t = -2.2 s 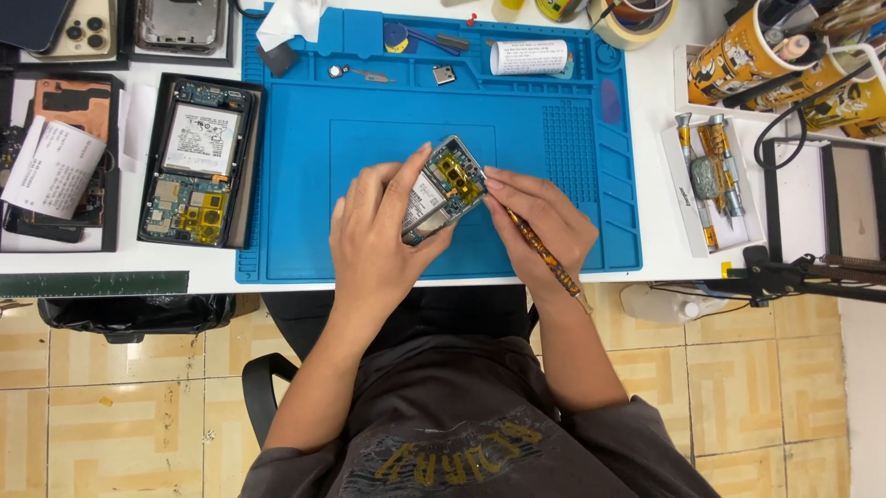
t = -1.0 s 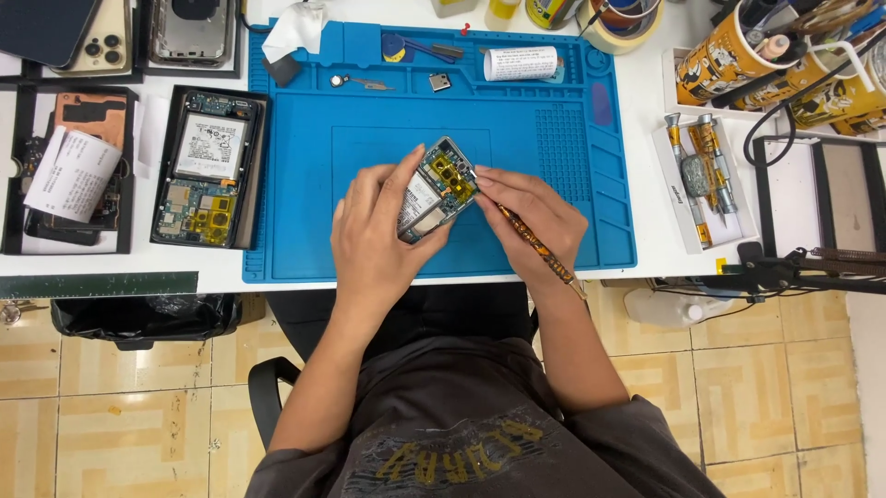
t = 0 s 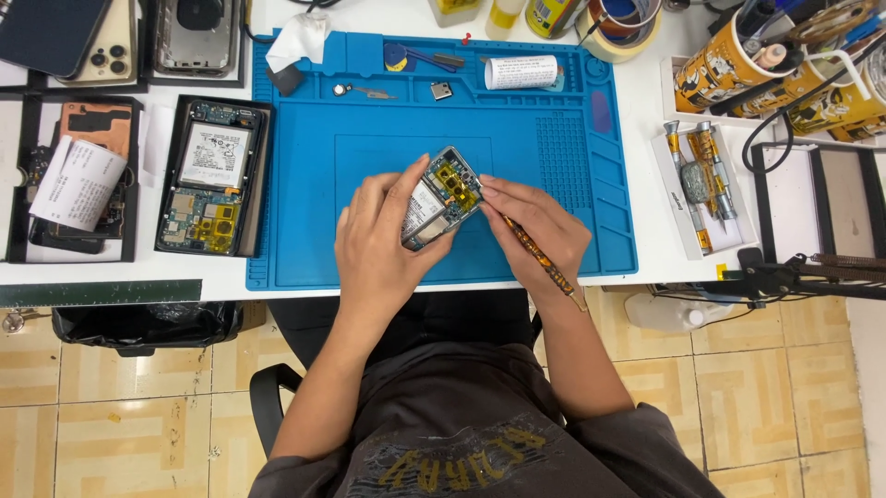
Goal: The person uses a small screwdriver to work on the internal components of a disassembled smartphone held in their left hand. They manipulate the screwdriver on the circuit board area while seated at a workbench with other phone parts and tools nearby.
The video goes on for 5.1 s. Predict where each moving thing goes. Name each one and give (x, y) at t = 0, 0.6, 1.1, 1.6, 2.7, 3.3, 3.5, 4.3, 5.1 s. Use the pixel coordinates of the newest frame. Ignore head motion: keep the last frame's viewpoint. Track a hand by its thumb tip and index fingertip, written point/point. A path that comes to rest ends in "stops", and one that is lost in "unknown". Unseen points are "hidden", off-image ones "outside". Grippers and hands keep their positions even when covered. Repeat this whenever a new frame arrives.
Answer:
opened smartphone with silver frame and yellow tape: (432, 203) (432, 200) (432, 203) (433, 204) (447, 213) (445, 216) (442, 215) (432, 211) (420, 205)
orange patterned precision screwdriver: (537, 256) (539, 250) (539, 254) (540, 255) (522, 237) (498, 246) (471, 243) (474, 229) (491, 364)
left hand: (447, 230)/(425, 158) (445, 228)/(423, 156) (445, 231)/(427, 159) (446, 232)/(428, 161) (451, 227)/(443, 174) (450, 233)/(439, 182) (447, 236)/(435, 182) (442, 240)/(413, 184) (431, 240)/(394, 174)
right hand: (482, 201)/(481, 194) (486, 200)/(484, 194) (485, 201)/(483, 194) (485, 205)/(484, 198) (486, 186)/(482, 169) (494, 182)/(486, 191) (482, 187)/(485, 199) (479, 176)/(486, 186) (432, 314)/(428, 300)

